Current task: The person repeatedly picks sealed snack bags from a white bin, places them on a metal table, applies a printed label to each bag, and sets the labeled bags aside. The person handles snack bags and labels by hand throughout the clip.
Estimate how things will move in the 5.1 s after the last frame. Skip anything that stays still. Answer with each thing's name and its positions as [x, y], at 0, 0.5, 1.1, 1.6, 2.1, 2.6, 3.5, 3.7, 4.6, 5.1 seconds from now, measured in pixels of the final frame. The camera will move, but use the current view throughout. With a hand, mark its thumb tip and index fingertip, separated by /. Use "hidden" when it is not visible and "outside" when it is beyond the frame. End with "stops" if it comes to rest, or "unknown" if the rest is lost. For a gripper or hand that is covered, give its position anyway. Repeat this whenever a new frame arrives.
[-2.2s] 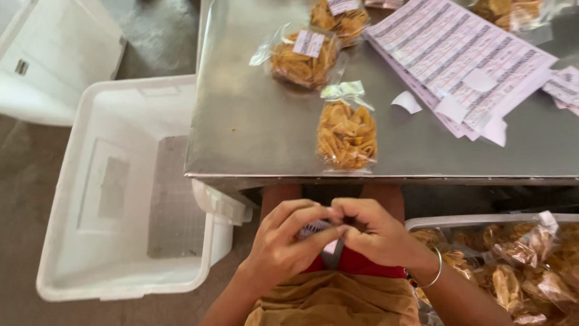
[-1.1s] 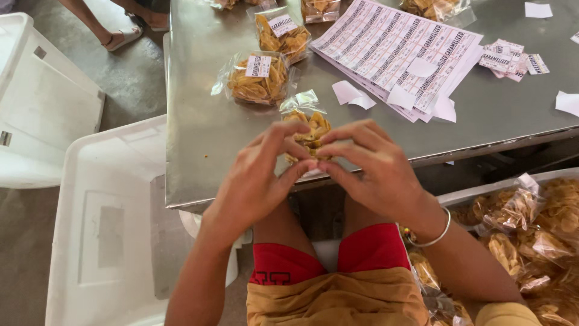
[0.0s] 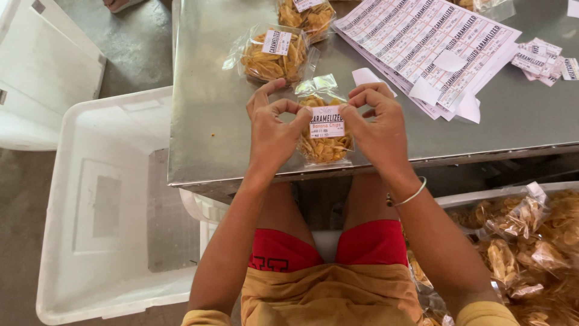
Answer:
clear bag of banana chips: [323, 125] [321, 121] [321, 119] outside stops
clear bag of banana chips: hidden hidden hidden hidden [470, 236] [483, 227] [323, 135] [337, 128] [327, 132] [328, 131]
printed sticker label: [326, 121] [325, 123] [324, 129] outside stops
printed sticker label: hidden hidden hidden hidden hidden hidden hidden hidden [558, 54] [355, 188]
left hand: [308, 113]/[305, 115] [302, 113]/[288, 100] [306, 141]/[297, 114] [270, 128]/[273, 120] [256, 151]/[252, 153] [294, 153]/[291, 150] [329, 129]/[294, 103] [346, 123]/[320, 82] [351, 138]/[335, 101] [342, 187]/[339, 182]
right hand: [344, 107]/[347, 111] [340, 109]/[354, 100] [336, 133]/[338, 107] [368, 77]/[394, 41] [454, 234]/[505, 216] [493, 234]/[512, 229] [337, 110]/[350, 94] [365, 102]/[355, 102] [551, 63]/[556, 68] [370, 192]/[369, 188]

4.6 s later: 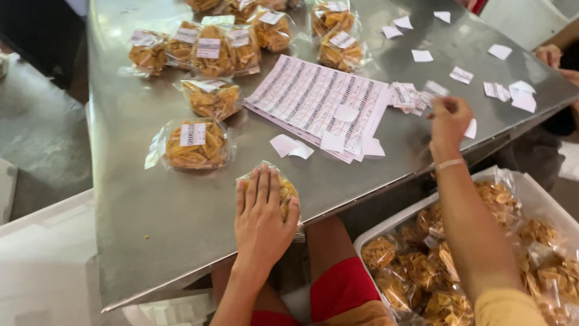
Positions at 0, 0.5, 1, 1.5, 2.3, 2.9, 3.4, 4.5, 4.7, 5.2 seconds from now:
clear bag of banana chips: [271, 195] [259, 218] stops
printed sticker label: [435, 91] [307, 245] hidden hidden [275, 269] [281, 278] [279, 282] [279, 285] [277, 281] [273, 281]
left hand: [293, 199]/[271, 168] [293, 253]/[288, 249] [286, 262]/[284, 259] [283, 265]/[282, 259] [278, 270]/[270, 270] [287, 275]/[279, 259] [288, 275]/[279, 261] [284, 277]/[279, 261] [284, 274]/[278, 260] [277, 278]/[272, 268]
right hand: [433, 98]/[438, 101] [324, 242]/[322, 238] [304, 245]/[304, 236] unknown

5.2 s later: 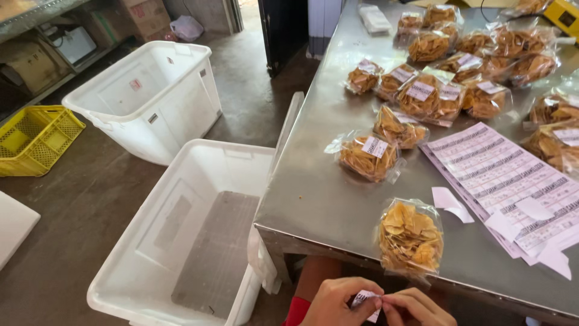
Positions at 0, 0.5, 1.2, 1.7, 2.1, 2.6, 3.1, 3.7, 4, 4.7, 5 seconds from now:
printed sticker label: [366, 304] [362, 300] [361, 307] [364, 297] [369, 298] [369, 299] [368, 301] [368, 302] [367, 302] [371, 310] outside
left hand: [379, 302]/[378, 291] [373, 299]/[372, 294] [378, 309]/[376, 301] [378, 295]/[377, 292] [383, 295]/[382, 288] [385, 295]/[385, 288] [383, 297]/[383, 290] [383, 299]/[382, 291] [382, 299]/[382, 291] [386, 309]/[386, 295] [382, 324]/[393, 317]
right hand: [385, 298]/[388, 294] [377, 300]/[380, 298] [389, 313]/[384, 304] [392, 309]/[391, 301] [394, 305]/[391, 300] [397, 306]/[394, 299] [395, 310]/[394, 304] [395, 311]/[393, 304] [394, 311]/[392, 304] [395, 319]/[398, 316] outside

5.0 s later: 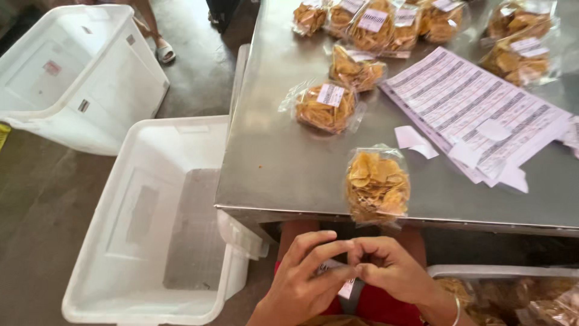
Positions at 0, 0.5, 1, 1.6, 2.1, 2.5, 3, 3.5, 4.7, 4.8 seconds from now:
clear bag of banana chips: [376, 187] [376, 187] [376, 187] [376, 187] [376, 187] [376, 187] [377, 171] [374, 167] stops
printed sticker label: [337, 278] [317, 254] [361, 257] [388, 215] [384, 164] [376, 165] [377, 165] [374, 160] [375, 166] [371, 164]
left hand: [346, 274]/[354, 266] [306, 238]/[290, 212] [364, 253]/[358, 215] [366, 219]/[361, 207] [370, 164]/[364, 164] [363, 164]/[356, 164] [365, 164]/[354, 162] [358, 147]/[328, 124] [370, 176]/[334, 147] [368, 173]/[330, 146]
right hand: [357, 270]/[359, 270] [469, 151]/[439, 155] [378, 253]/[378, 243] [409, 219]/[415, 218] [402, 161]/[403, 165] [394, 157]/[393, 163] [391, 159]/[396, 162] [388, 140]/[391, 128] [394, 162]/[395, 158] [387, 165]/[391, 154]

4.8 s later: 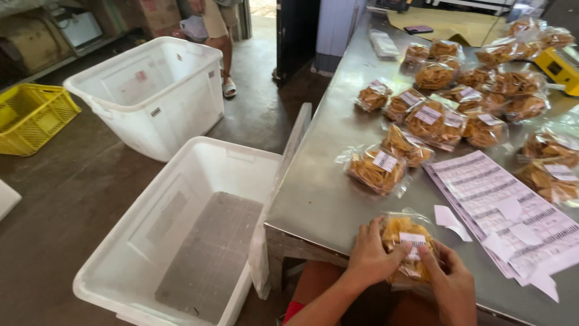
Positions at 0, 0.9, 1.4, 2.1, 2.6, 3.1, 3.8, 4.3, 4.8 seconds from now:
clear bag of banana chips: [408, 251] [483, 88] stops
clear bag of banana chips: hidden hidden outside outside outside [415, 235] [407, 220] [408, 222] [414, 233]
printed sticker label: hidden hidden hidden hidden hidden hidden outside outside [442, 317]
left hand: [410, 250]/[379, 215] [346, 213]/[338, 211] [358, 214]/[349, 212] [347, 209]/[338, 207] [359, 318]/[351, 322] [416, 242]/[389, 216] [424, 239]/[424, 206] [425, 239]/[425, 207] [452, 288]/[446, 246]
right hand: [427, 252]/[431, 245] [512, 156]/[484, 153] outside outside outside [431, 244]/[435, 239] outside outside [461, 325]/[466, 310]

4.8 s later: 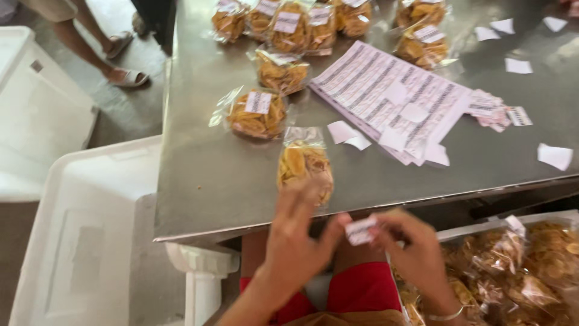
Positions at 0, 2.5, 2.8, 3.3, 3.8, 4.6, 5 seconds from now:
printed sticker label: [361, 231] [323, 260] [322, 278] [319, 277] [318, 276] [316, 277] [314, 282]
left hand: [346, 221]/[326, 186] [325, 265]/[325, 256] [325, 276]/[324, 267] [328, 270]/[327, 258] [326, 267]/[325, 257] [326, 271]/[323, 258] [322, 275]/[322, 263]
right hand: [376, 229]/[376, 214] [329, 255]/[327, 252] [336, 265]/[332, 260] [342, 271]/[334, 262] [340, 271]/[332, 260] [337, 275]/[331, 266] [332, 278]/[329, 271]

